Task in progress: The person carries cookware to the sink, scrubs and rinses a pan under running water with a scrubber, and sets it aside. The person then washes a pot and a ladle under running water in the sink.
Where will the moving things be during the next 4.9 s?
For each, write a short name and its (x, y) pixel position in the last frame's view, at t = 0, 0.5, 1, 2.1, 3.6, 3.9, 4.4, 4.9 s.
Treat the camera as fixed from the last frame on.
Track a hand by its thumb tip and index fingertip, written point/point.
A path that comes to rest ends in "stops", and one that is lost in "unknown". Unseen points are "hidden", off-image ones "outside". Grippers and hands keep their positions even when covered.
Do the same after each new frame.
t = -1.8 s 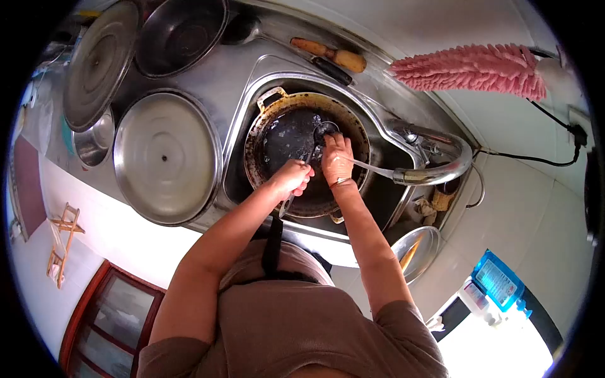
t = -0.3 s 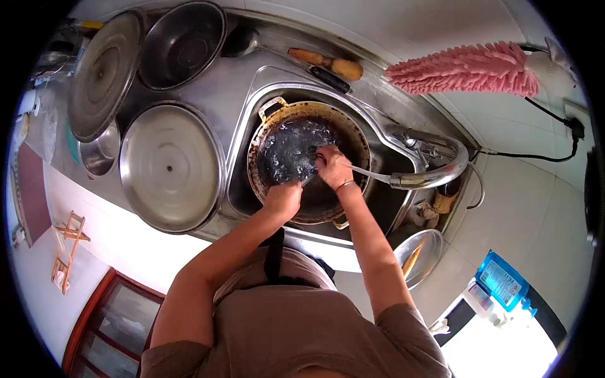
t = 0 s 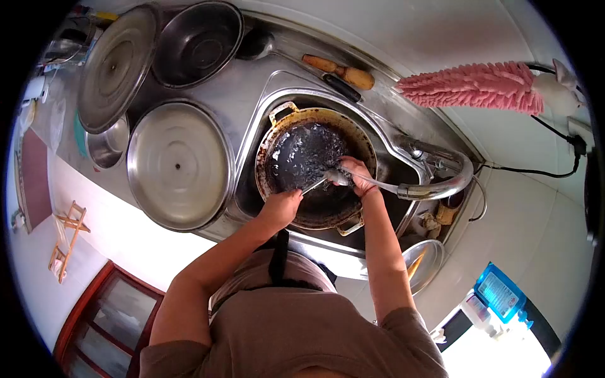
steel ladle: (317, 183) (314, 178) (311, 180) (295, 170) (330, 173) (320, 130) (198, 60) (194, 45)
steel wool scrubber: (345, 175) (327, 169) (328, 160) (306, 161) (333, 161) (332, 190) hidden hidden
left hand: (303, 198)/(299, 197) (311, 183)/(316, 191) (310, 186)/(312, 194) (294, 185)/(289, 186) (327, 141)/(320, 138) (303, 90)/(306, 94) (178, 34)/(177, 45) (197, 38)/(196, 48)
right hand: (342, 162)/(336, 159) (332, 172)/(333, 164) (329, 161)/(327, 156) (309, 169)/(307, 164) (331, 158)/(327, 151) (333, 191)/(329, 179) (423, 185)/(426, 181) (420, 172)/(421, 168)

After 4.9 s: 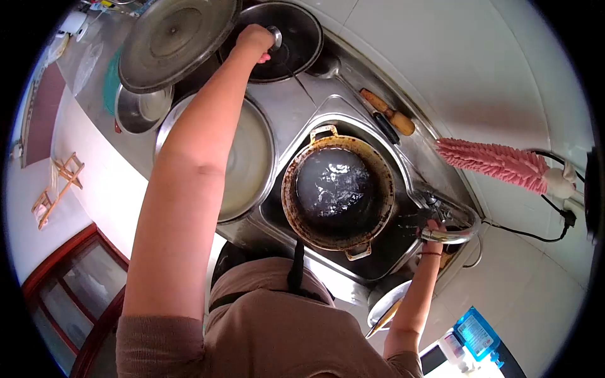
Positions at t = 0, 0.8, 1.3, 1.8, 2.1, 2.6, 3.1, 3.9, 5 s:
steel ladle: (268, 43) (276, 53) stops
steel wool scrubber: hidden (347, 168) (358, 182) (367, 194) (322, 192) (343, 200) (364, 208) (361, 209) (318, 166)
left hand: (273, 37)/(268, 45) (307, 217)/(303, 206) (314, 173)/(313, 164) (312, 169)/(312, 160) (315, 167)/(316, 158) (315, 167)/(316, 158) (339, 141)/(341, 130) (334, 141)/(331, 137) (315, 143)/(307, 145)
right hand: (430, 217)/(431, 214) (349, 178)/(349, 170) (304, 207)/(304, 200) (358, 202)/(359, 197) (319, 198)/(317, 192) (309, 190)/(309, 185) (354, 215)/(356, 210) (352, 215)/(354, 211) (316, 179)/(317, 170)

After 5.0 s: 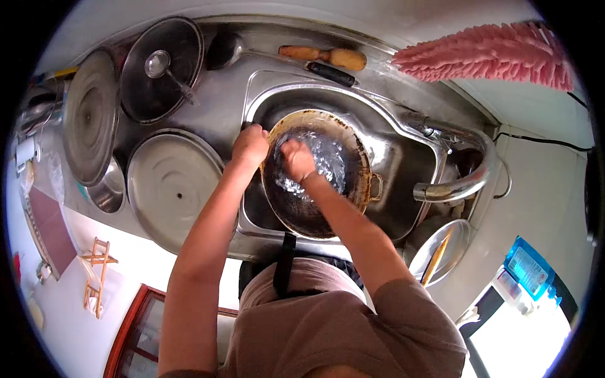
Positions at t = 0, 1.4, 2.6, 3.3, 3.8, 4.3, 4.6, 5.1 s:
stained two-handled pot: (316, 173) (320, 173) (334, 191) (320, 174) (319, 173) (315, 170) (314, 168) (314, 165)
steel wool scrubber: (287, 146) (378, 176) (386, 150) hidden hidden (356, 157) (338, 143) (311, 127)
left hand: (264, 130)/(260, 135) (276, 126)/(270, 132) (266, 168)/(266, 172) (255, 149)/(251, 142) (256, 151)/(253, 147) (255, 142)/(256, 151) (256, 140)/(255, 149) (259, 136)/(257, 141)
right hand: (292, 160)/(289, 152) (375, 177)/(379, 173) (384, 162)/(386, 159) (424, 141)/(428, 133) (428, 139)/(431, 133) (359, 162)/(357, 149) (343, 152)/(342, 147) (314, 140)/(314, 133)

